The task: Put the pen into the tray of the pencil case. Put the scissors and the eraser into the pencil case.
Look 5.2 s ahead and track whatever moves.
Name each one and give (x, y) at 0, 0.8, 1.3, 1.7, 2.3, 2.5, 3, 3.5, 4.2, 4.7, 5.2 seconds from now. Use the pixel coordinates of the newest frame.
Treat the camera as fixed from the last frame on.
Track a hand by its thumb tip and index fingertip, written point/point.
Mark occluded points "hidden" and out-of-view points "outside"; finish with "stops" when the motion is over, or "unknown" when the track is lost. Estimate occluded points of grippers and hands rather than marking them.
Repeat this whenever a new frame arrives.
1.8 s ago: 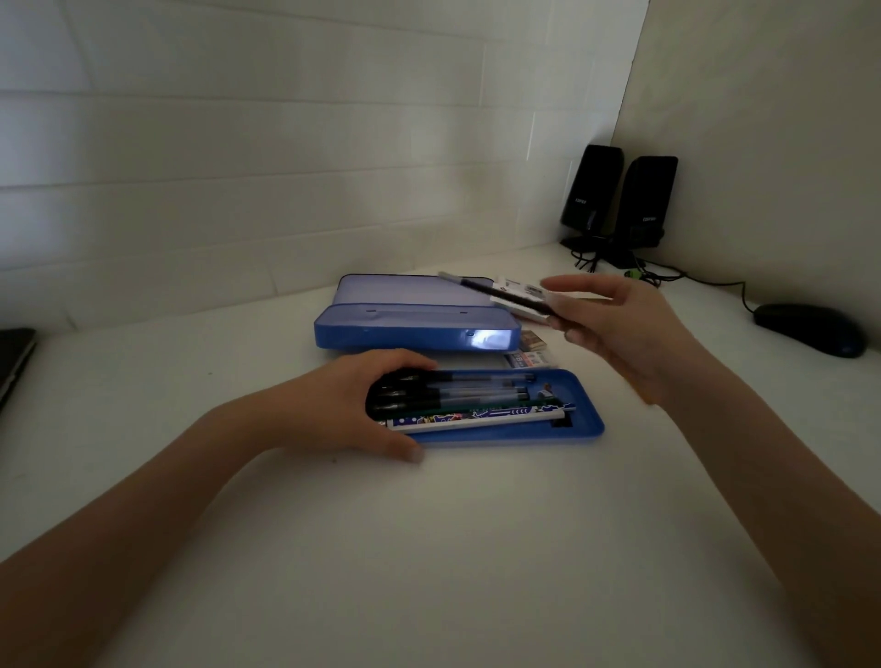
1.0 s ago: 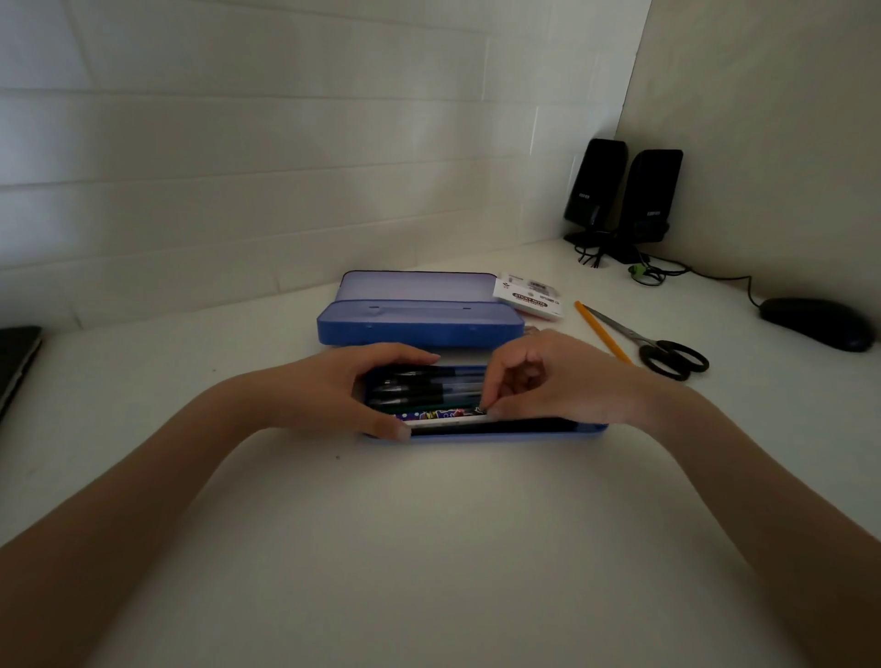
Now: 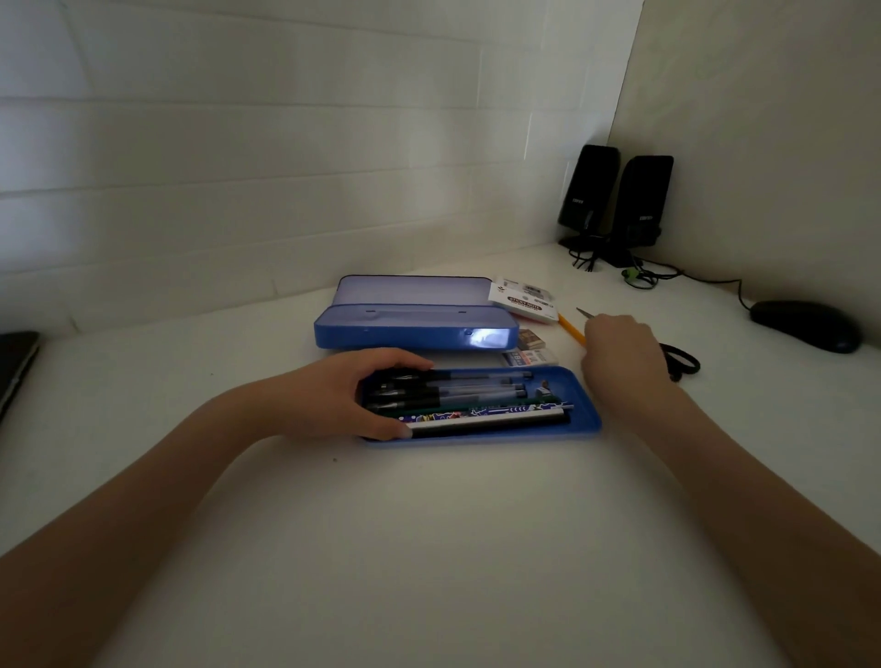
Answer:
blue pen tray: (479, 404) (477, 404) (464, 406) (460, 406) (477, 404) (477, 404) (474, 411) (388, 416) (357, 347) (338, 305) (266, 347)
blue hinged pencil case: (416, 314) (416, 314) (416, 314) (416, 314) (416, 314) (416, 314) (416, 314) (413, 311) (377, 320) (401, 384) (398, 382)
orange pencil: (575, 333) (465, 425) (458, 430) (448, 436) (474, 436) stops
left hand: (411, 433)/(438, 364) (379, 419)/(425, 372) (394, 439)/(430, 367) (393, 442)/(431, 369) (393, 414)/(426, 365) (393, 411)/(425, 363) (412, 448)/(434, 347) (301, 452)/(360, 351) (311, 373)/(317, 323) (286, 379)/(280, 313) (295, 384)/(242, 328)
right hand: (598, 351)/(592, 347) (482, 416)/(457, 417) (469, 426)/(459, 427) (465, 426)/(451, 431) (500, 375)/(476, 373) (508, 362)/(483, 363) (567, 323)/(557, 311) (509, 353)/(503, 301) (511, 341)/(505, 341) (540, 412)/(543, 408) (497, 411)/(474, 416)

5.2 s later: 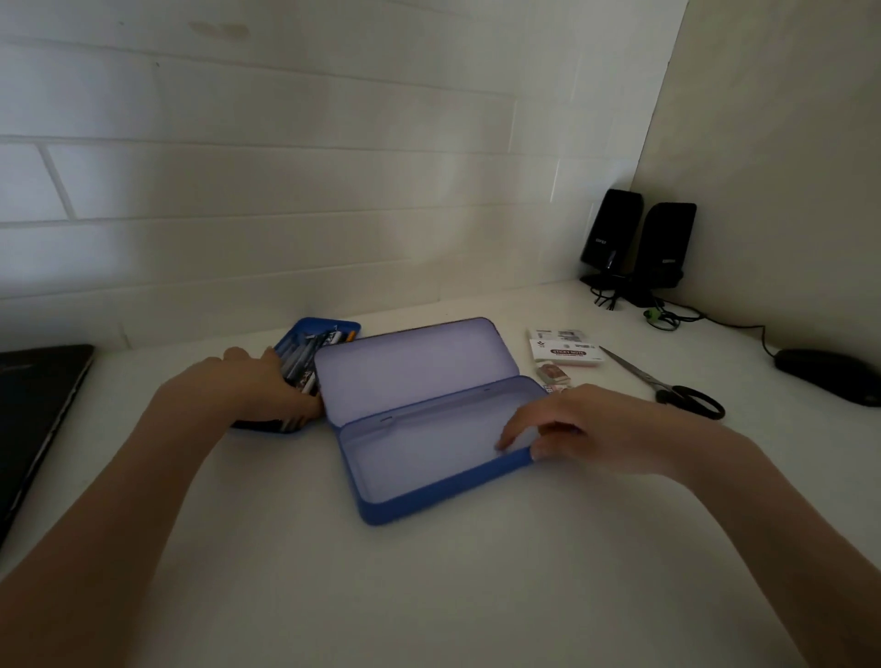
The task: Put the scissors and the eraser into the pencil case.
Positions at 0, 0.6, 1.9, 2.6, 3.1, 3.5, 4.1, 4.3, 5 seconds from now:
blue pen tray: (299, 369) (303, 393) (278, 376) stops
blue hinged pencil case: (432, 413) (441, 381) (455, 389) (457, 384) (460, 387) stops
black-handled scissors: (666, 388) (666, 388) (495, 393) (430, 415) (450, 414) stops
white eraser with printed sleeve: (565, 389) (565, 389) (565, 389) (565, 389) (565, 389) (565, 389) (589, 376) (548, 355) (555, 434)
left hand: (330, 409)/(279, 350) (351, 355)/(317, 310) (365, 362)/(378, 350) (361, 366)/(374, 372) (363, 365)/(378, 354) (365, 375)/(382, 344) (366, 391)/(400, 355) (370, 391)/(403, 355) (374, 395)/(400, 367)
right hand: (524, 446)/(501, 449) (489, 435)/(457, 424) (502, 398)/(475, 390) (442, 419)/(424, 412) (501, 409)/(480, 411) (586, 375)/(578, 368) (565, 375)/(582, 362) (546, 368)/(540, 339) (529, 414)/(555, 410)

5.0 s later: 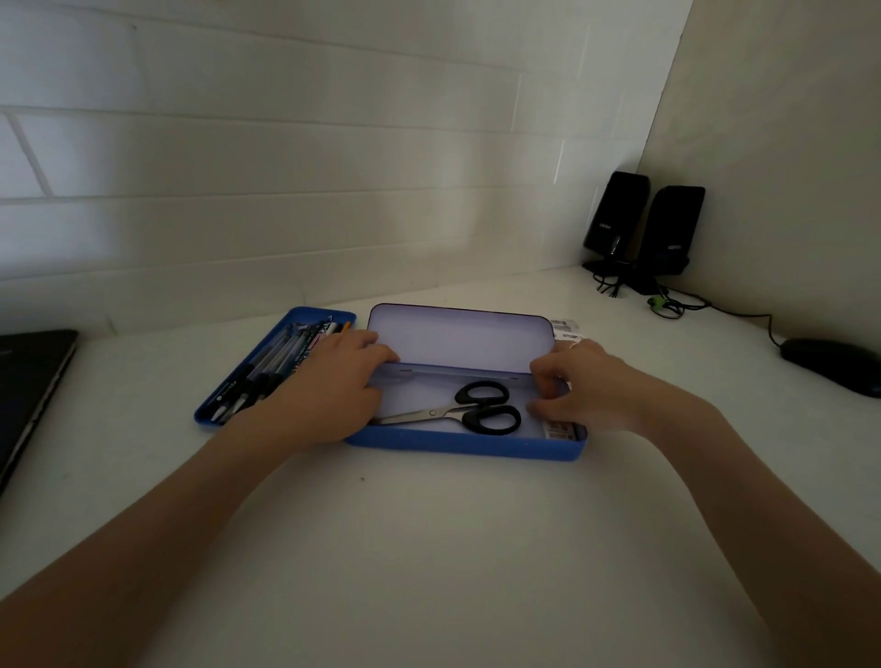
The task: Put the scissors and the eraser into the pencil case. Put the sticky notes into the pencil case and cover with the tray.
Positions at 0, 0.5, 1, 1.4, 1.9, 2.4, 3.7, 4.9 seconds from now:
blue hinged pencil case: (464, 379) (465, 379) (448, 378) stops
white eraser with printed sleeve: (559, 428) (545, 411) stops
small brown eraser: (565, 361) (565, 361) (553, 360) (571, 314) (513, 382) (517, 385) (525, 384) (525, 384)
pack of sticky notes: (567, 332) (567, 332) (567, 332) (567, 332) (567, 332) (567, 332) (543, 322) (562, 323)
left hand: (371, 384)/(397, 356) (365, 379)/(383, 366) (364, 375)/(378, 347) (367, 373)/(377, 345) (371, 373)/(381, 344) (367, 374)/(377, 350) (431, 406)/(403, 344) (430, 425)/(397, 320)
right hand: (530, 405)/(557, 401) (589, 357)/(576, 330) (550, 363)/(546, 356) (572, 316)/(571, 310) (528, 376)/(498, 369) (510, 373)/(497, 371) (542, 334)/(545, 332) (532, 335)/(575, 295)

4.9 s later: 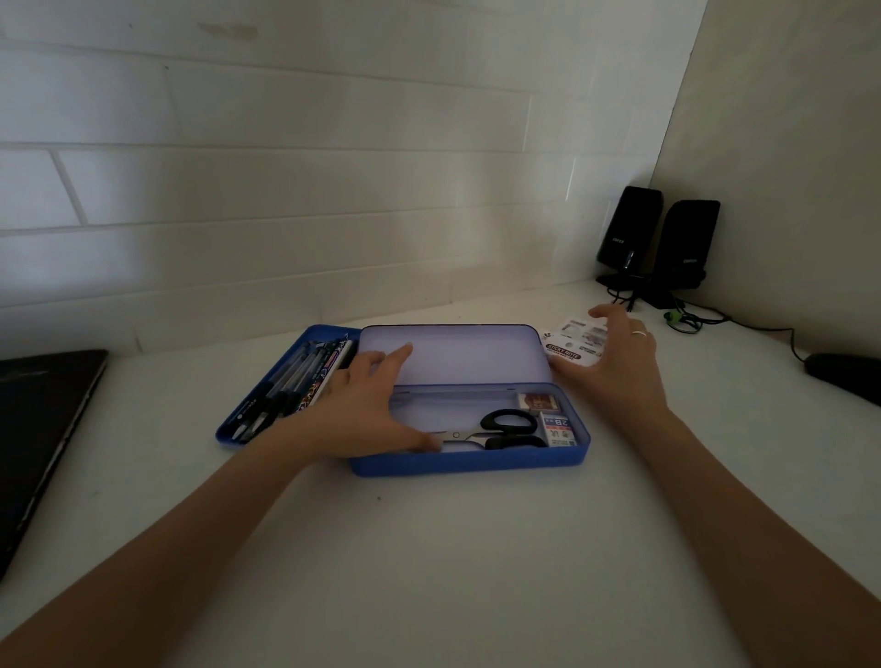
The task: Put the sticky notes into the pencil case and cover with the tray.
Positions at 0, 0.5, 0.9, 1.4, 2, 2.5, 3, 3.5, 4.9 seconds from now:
blue pen tray: (290, 383) (290, 383) (290, 383) (290, 383) (290, 383) (290, 383) (310, 394) (318, 387) (418, 406)
blue hinged pencil case: (461, 397) (462, 397) (462, 397) (461, 392) (460, 395) (460, 394) (463, 395) (475, 388) (482, 407)
pack of sticky notes: (577, 342) (560, 322) (499, 325) (413, 418) (409, 427) (410, 426) (418, 419) (418, 419) hidden
left hand: (445, 443)/(412, 339) (441, 427)/(403, 337) (422, 348)/(379, 321) (382, 327)/(372, 313) (383, 329)/(378, 319) (382, 332)/(378, 319) (340, 359)/(308, 332) (365, 395)/(307, 338) (414, 447)/(444, 321)
right hand: (546, 352)/(589, 312) (534, 333)/(583, 295) (480, 346)/(510, 287) (408, 445)/(404, 381) (422, 413)/(411, 403) (407, 428)/(390, 403) (485, 371)/(471, 349) (518, 375)/(507, 367) (438, 445)/(425, 355)

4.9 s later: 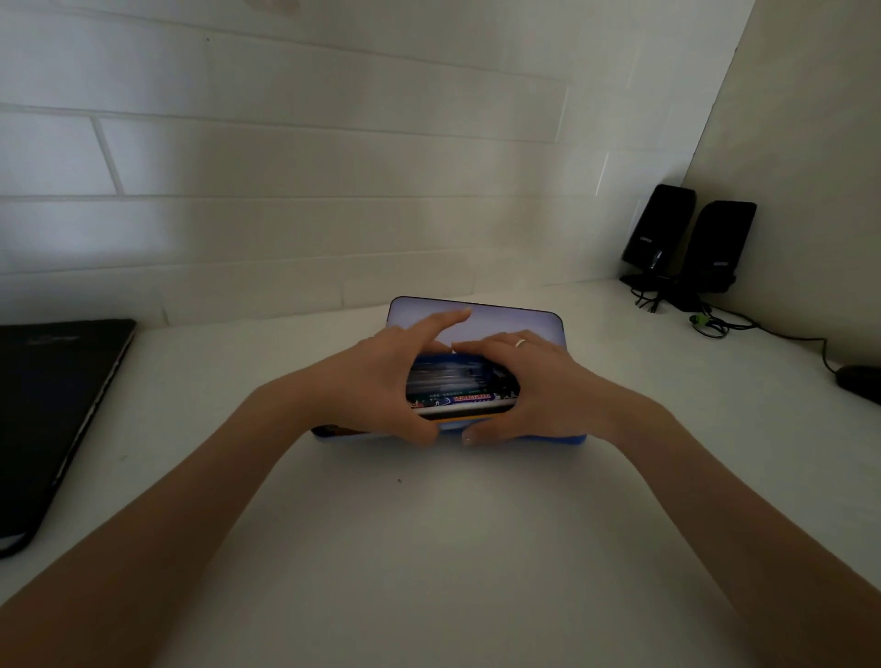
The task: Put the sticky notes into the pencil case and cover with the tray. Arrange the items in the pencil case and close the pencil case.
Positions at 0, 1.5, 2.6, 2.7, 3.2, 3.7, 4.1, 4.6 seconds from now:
blue pen tray: (443, 391) (473, 396) (509, 422) stops
left hand: (436, 432)/(471, 309) (415, 432)/(441, 351) (421, 374)/(427, 370) (420, 373)/(426, 372) (416, 373)/(422, 373) (418, 376)/(433, 366) stops
right hand: (461, 432)/(449, 343) (509, 436)/(505, 369) (583, 375)/(553, 394) (583, 369)/(558, 393) (555, 402)/(546, 400) (559, 410)/(546, 402) (561, 411)/(551, 406) (559, 398)/(555, 399)

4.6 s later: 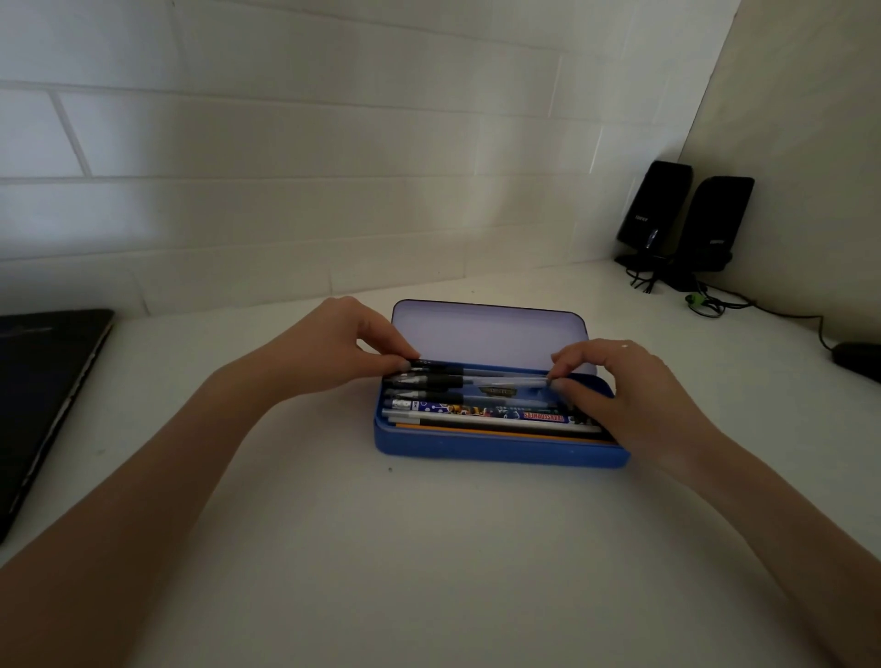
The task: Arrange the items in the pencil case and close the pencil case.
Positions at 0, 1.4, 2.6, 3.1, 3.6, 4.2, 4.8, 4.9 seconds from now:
left hand: (404, 360)/(419, 353) (417, 379)/(428, 359) (414, 375)/(427, 357) (411, 373)/(427, 357) (416, 381)/(431, 358) (412, 379)/(430, 360) (411, 387)/(432, 350) (411, 400)/(434, 353)
right hand: (553, 381)/(549, 382) (543, 383)/(540, 381) (549, 401)/(552, 397) (549, 392)/(557, 398) (550, 388)/(552, 392) (550, 390)/(543, 387) (548, 389)/(544, 369) (534, 401)/(536, 379)

